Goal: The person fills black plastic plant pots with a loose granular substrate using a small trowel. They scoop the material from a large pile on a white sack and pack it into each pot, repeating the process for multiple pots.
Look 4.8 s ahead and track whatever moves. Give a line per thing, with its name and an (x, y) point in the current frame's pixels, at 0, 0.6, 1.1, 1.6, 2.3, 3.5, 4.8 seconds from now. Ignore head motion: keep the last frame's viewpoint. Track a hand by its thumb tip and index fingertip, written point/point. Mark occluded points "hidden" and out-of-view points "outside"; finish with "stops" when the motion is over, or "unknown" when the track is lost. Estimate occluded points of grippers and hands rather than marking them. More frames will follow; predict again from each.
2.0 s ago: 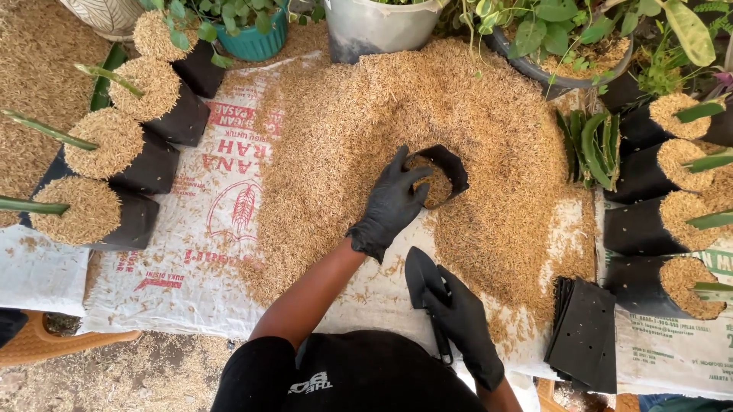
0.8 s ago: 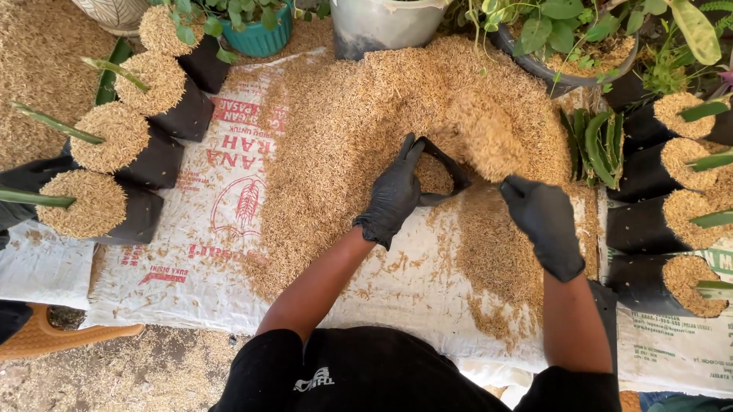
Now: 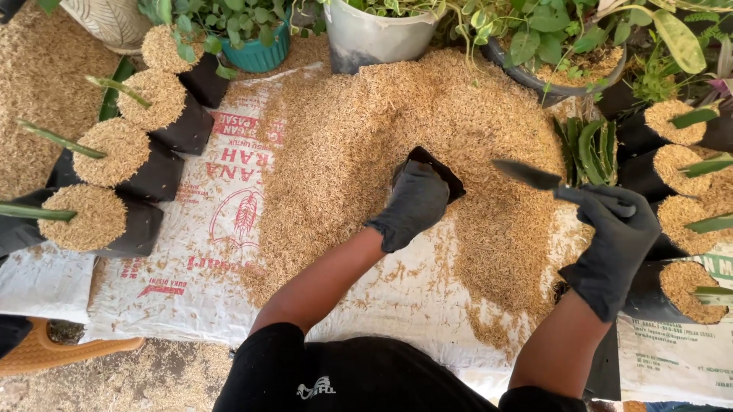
small black trowel: (543, 181) (538, 162) (515, 145) (509, 143) (501, 174) (452, 197) (504, 197)
left hand: (445, 190)/(438, 206) (470, 216)/(441, 218) (440, 206)/(431, 211) (411, 168)/(418, 161) (412, 192)/(416, 157) (410, 192)/(421, 149) (458, 213)/(445, 206)
right hand: (573, 192)/(594, 187) (561, 167)/(582, 164) (533, 147)/(548, 152) (527, 153)/(540, 154) (535, 196)/(543, 192) (472, 224)/(474, 218) (552, 199)/(555, 201)

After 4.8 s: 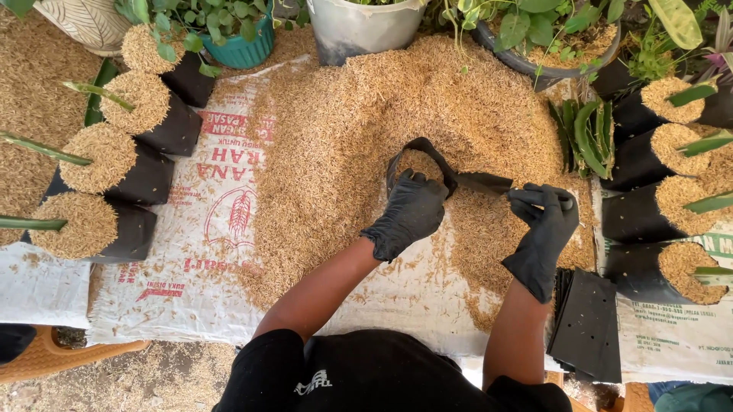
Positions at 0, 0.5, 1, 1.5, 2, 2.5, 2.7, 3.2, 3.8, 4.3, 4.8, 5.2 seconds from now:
small black trowel: (497, 187) (471, 152) (462, 136) (463, 131) (482, 154) (450, 186) (445, 185) (453, 183) (498, 174) (480, 144) (483, 152) (459, 185)
left hand: (452, 204)/(438, 198) (447, 201)/(446, 194) (413, 177)/(415, 166) (406, 181)/(416, 156) (410, 186)/(413, 149) (403, 178)/(407, 142) (403, 181)/(408, 143) (402, 181)/(408, 140) (397, 172)/(409, 148) (397, 172)/(411, 154) (401, 175)/(414, 148) (401, 174)/(415, 147)
right hand: (546, 187)/(549, 189) (507, 152)/(510, 155) (493, 146)/(497, 145) (483, 142)/(490, 141) (521, 180)/(523, 176) (489, 209)/(490, 206) (471, 208)/(473, 202) (473, 219)/(474, 214) (547, 188)/(540, 187) (511, 165)/(507, 158) (528, 194)/(523, 185) (496, 222)/(494, 217)

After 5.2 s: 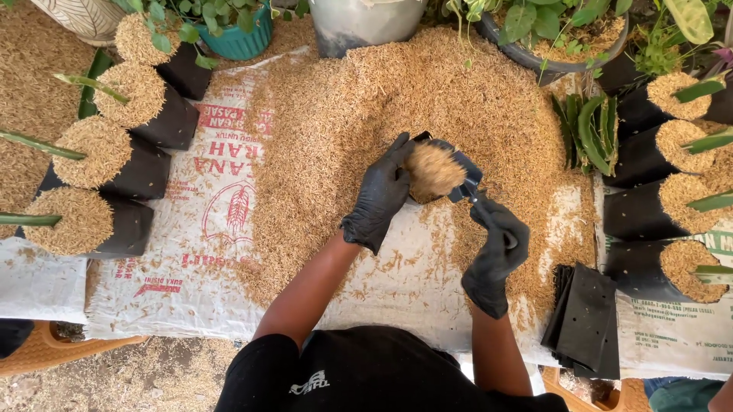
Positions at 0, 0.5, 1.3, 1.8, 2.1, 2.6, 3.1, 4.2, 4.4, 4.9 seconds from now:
small black trowel: (462, 183) (514, 157) (484, 134) (451, 142) (444, 137) (456, 118) (465, 131) (450, 171) (444, 168) (410, 150)
left hand: (402, 171)/(417, 143) (399, 172)/(416, 146) (414, 167)/(394, 184) (407, 166)/(396, 179) (401, 153)/(391, 166) (434, 206)/(380, 156) (436, 201)/(380, 149) (440, 206)/(383, 153) (438, 201)/(383, 150) (434, 201)/(379, 152)
right hand: (498, 221)/(496, 216) (496, 212)/(504, 173) (473, 144)/(478, 132) (432, 140)/(434, 129) (429, 135)/(422, 129) (441, 113)/(434, 112) (451, 132)/(441, 128) (435, 173)/(431, 167) (419, 171)/(419, 164) (409, 145)/(397, 142)

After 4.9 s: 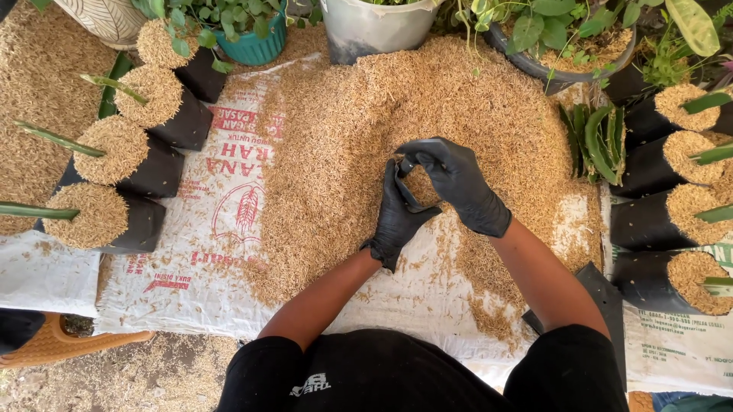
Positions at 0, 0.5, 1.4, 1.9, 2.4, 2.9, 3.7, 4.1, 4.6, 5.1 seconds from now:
small black trowel: (417, 153) (454, 135) (469, 124) (497, 143) (476, 156) (461, 179) (482, 168) (457, 177) (498, 163) (487, 160)
left hand: (440, 205)/(386, 156) (439, 207)/(388, 158) (438, 207)/(388, 159) (441, 207)/(390, 158) (444, 205)/(390, 153) (459, 204)/(399, 148) (439, 216)/(433, 187) (438, 207)/(434, 209) (440, 169)/(451, 153) (445, 157)/(443, 153)
right hand: (416, 148)/(405, 145) (441, 131)/(432, 124) (457, 119)/(445, 115) (479, 138)/(466, 135) (463, 153)/(454, 151) (447, 182)/(439, 180) (467, 166)/(462, 155) (451, 176)/(442, 170) (492, 159)/(489, 149) (479, 157)/(476, 149)

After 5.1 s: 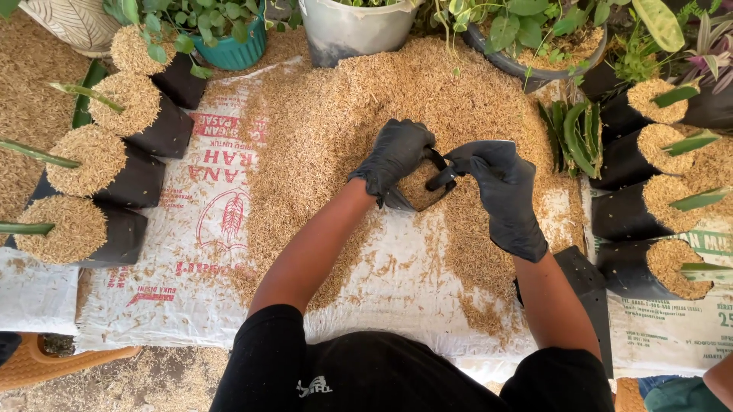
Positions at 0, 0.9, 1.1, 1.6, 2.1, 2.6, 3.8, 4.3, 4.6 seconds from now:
small black trowel: (471, 157) (447, 141) (458, 131) (436, 136) (437, 122) (448, 128) (428, 165) (417, 148) (444, 156)
left hand: (430, 156)/(428, 152) (424, 147)/(421, 151) (418, 155)/(402, 144) (402, 156)/(397, 140) (407, 148)/(408, 144) (430, 142)/(431, 143) (395, 176)/(391, 186) (400, 162)/(391, 176) (399, 202)/(398, 183)
right hand: (463, 154)/(460, 147) (446, 137)/(437, 133) (457, 126)/(449, 118) (431, 127)/(423, 124) (436, 117)/(425, 112) (453, 126)/(442, 120) (427, 163)/(413, 157) (412, 144)/(407, 136) (435, 151)/(431, 141)

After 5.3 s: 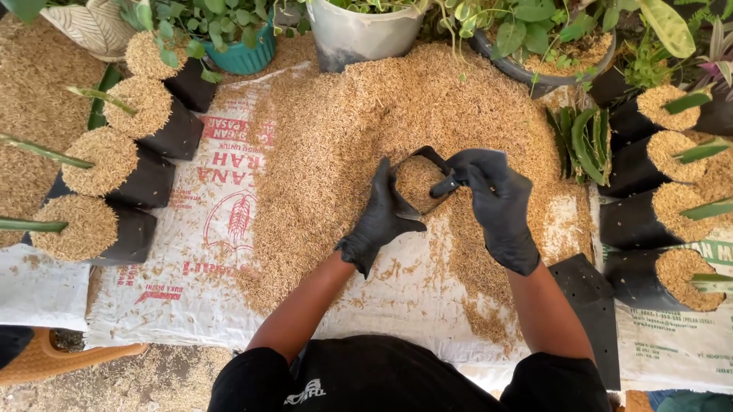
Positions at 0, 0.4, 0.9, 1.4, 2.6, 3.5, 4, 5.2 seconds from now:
small black trowel: (470, 168) (481, 155) (457, 155) (444, 156) (449, 143) (425, 138) (422, 159) (453, 166)
left hand: (428, 228)/(382, 153) (430, 219)/(382, 162) (424, 166)/(413, 146) (416, 161)/(410, 153) (424, 157)/(423, 145) (406, 160)/(406, 161) (403, 174)/(396, 183) (415, 220)/(388, 161)
right hand: (456, 162)/(454, 156) (478, 147)/(476, 137) (454, 144)/(445, 140) (439, 149)/(427, 143) (452, 139)/(440, 134) (427, 139)/(420, 131) (419, 154)/(410, 146) (446, 161)/(444, 151)

